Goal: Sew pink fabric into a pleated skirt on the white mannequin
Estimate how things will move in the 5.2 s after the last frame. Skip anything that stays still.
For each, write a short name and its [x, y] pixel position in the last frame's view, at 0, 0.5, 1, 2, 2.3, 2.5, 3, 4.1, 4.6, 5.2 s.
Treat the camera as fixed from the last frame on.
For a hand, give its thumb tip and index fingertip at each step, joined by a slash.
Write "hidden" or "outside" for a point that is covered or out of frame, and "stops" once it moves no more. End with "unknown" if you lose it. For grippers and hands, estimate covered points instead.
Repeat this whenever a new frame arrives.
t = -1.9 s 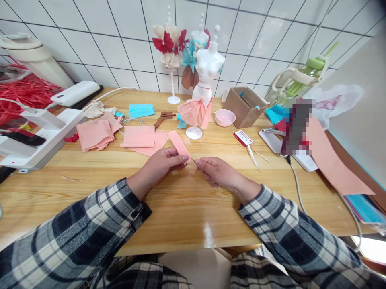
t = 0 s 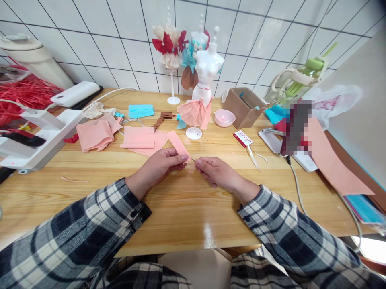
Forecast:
folded pink fabric strip: [178, 145] [177, 145] [178, 187] [145, 129] [145, 130] [145, 129] [147, 131] [146, 133] stops
metal thread snips: [197, 162] [197, 161] [204, 150] [228, 142] [226, 144] [228, 142] [233, 135] stops
left hand: [190, 159]/[188, 160] [189, 157]/[187, 159] [186, 170]/[187, 166] [159, 134]/[157, 134] [160, 136]/[159, 137] [158, 135]/[156, 139] [160, 135]/[158, 140] [160, 140]/[158, 144] stops
right hand: [194, 159]/[201, 172] [193, 158]/[202, 171] [204, 150]/[202, 161] [230, 151]/[219, 141] [224, 151]/[217, 142] [213, 150]/[213, 139] [179, 170]/[178, 153] [197, 183]/[188, 163] [204, 175]/[206, 157] [189, 186]/[184, 169]

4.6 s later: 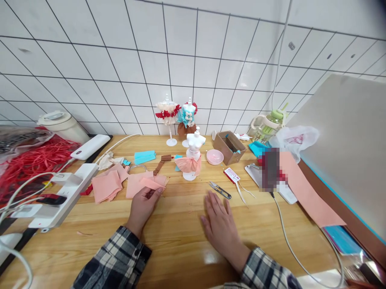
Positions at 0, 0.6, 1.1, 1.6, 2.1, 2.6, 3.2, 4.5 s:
right hand: [202, 219]/[203, 199] [189, 232]/[184, 214] [191, 219]/[191, 220] [218, 182]/[216, 186] [224, 165]/[217, 157] [196, 235]/[192, 210] [191, 229]/[189, 232] [206, 195]/[201, 193]

